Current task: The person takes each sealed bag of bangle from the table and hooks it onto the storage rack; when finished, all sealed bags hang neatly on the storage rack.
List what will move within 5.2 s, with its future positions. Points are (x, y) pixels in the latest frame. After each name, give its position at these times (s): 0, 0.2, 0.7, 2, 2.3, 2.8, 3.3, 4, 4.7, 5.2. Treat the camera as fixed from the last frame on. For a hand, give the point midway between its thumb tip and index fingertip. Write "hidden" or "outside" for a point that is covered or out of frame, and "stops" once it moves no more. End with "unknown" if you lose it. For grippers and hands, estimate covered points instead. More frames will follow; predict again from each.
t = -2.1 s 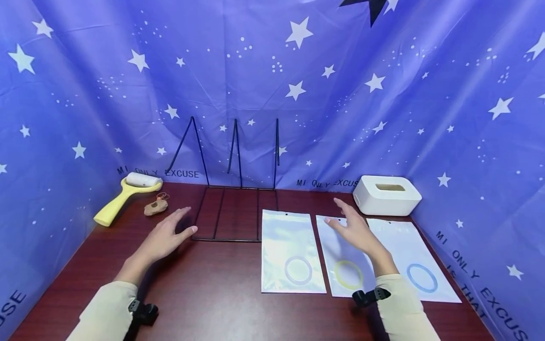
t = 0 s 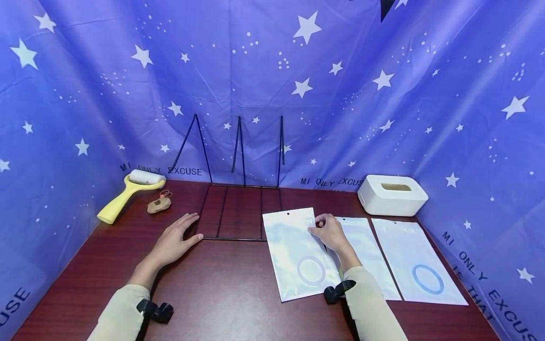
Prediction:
white sealed bag with pale purple bangle: (299, 252) (300, 251) (301, 250) (268, 233) (258, 232) (245, 229) (222, 223) (186, 211) (180, 205) (187, 189)
right hand: (317, 227) (319, 226) (319, 224) (301, 211) (290, 207) (274, 203) (256, 198) (222, 190) (215, 184) (218, 168)

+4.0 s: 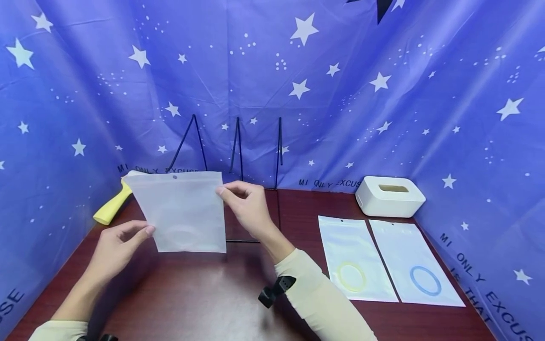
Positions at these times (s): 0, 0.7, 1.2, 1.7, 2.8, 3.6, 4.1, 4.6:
white sealed bag with pale purple bangle: (182, 212) (176, 206) (184, 190) (189, 172) (196, 155) stops
left hand: (155, 228) (149, 220) (160, 203) (165, 183) (172, 166) (190, 199) (196, 220) (200, 227)
right hand: (219, 190) (212, 185) (215, 169) (218, 150) (224, 136) (258, 160) (290, 182) (323, 201)

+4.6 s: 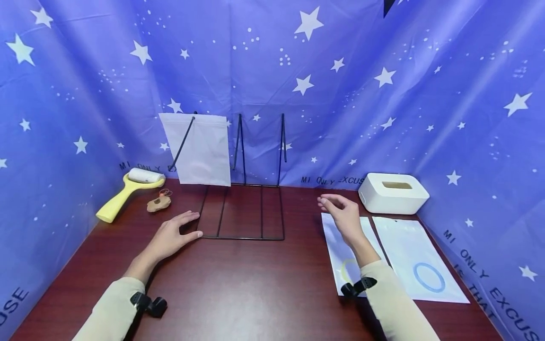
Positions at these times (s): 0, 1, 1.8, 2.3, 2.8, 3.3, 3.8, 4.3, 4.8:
white sealed bag with yellow bangle: (349, 257) (349, 257) (354, 252) (352, 251) (349, 246) (335, 237) (308, 233) (303, 229) (283, 225)
right hand: (327, 198) (380, 217) (372, 226) (376, 226) (378, 217) (376, 208) (365, 200) (345, 196) (325, 192)

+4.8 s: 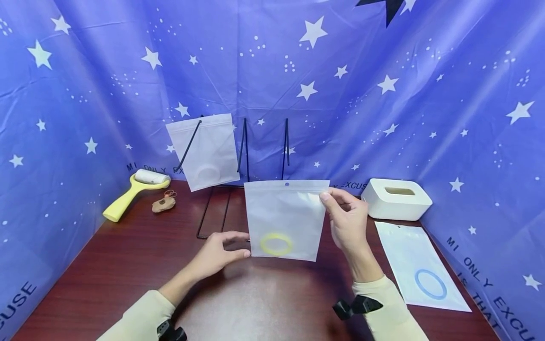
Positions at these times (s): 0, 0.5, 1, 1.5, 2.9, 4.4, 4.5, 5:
white sealed bag with yellow bangle: (285, 220) (271, 221) (246, 215) (236, 207) (240, 171) (243, 157) stops
left hand: (253, 246) (243, 254) (217, 247) (207, 238) (215, 197) (218, 181) (216, 184) (205, 211)
right hand: (327, 195) (313, 196) (288, 189) (276, 182) (274, 147) (278, 143) (281, 149) (306, 174)

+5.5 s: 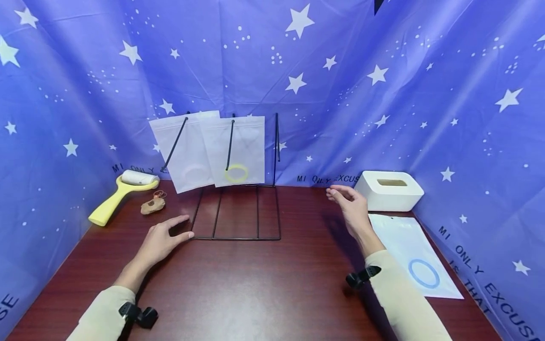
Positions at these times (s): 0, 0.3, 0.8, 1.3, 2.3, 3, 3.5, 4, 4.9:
white sealed bag with blue bangle: (414, 254) (414, 254) (414, 254) (414, 254) (402, 252) (376, 253) (355, 246) (333, 230) (306, 216)
right hand: (336, 189) (357, 195) (408, 216) (424, 226) (419, 226) (398, 219) (386, 209) (377, 200) (352, 184)

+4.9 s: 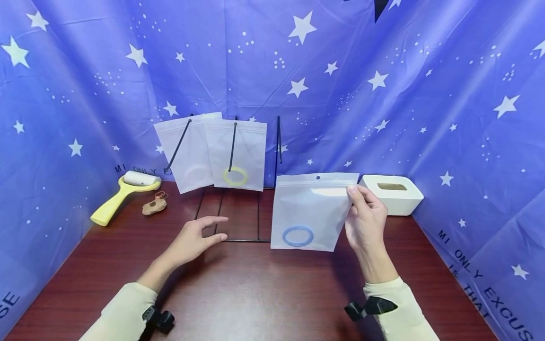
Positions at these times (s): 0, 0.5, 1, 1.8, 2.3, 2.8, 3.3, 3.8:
white sealed bag with blue bangle: (311, 211) (294, 210) (288, 211) (275, 200) (274, 196) (275, 183) (273, 170) (274, 160)
left hand: (230, 229) (263, 244) (255, 247) (245, 235) (245, 230) (247, 214) (248, 201) (249, 187)
right hand: (353, 186) (337, 183) (332, 183) (320, 171) (315, 169) (313, 157) (307, 144) (307, 134)

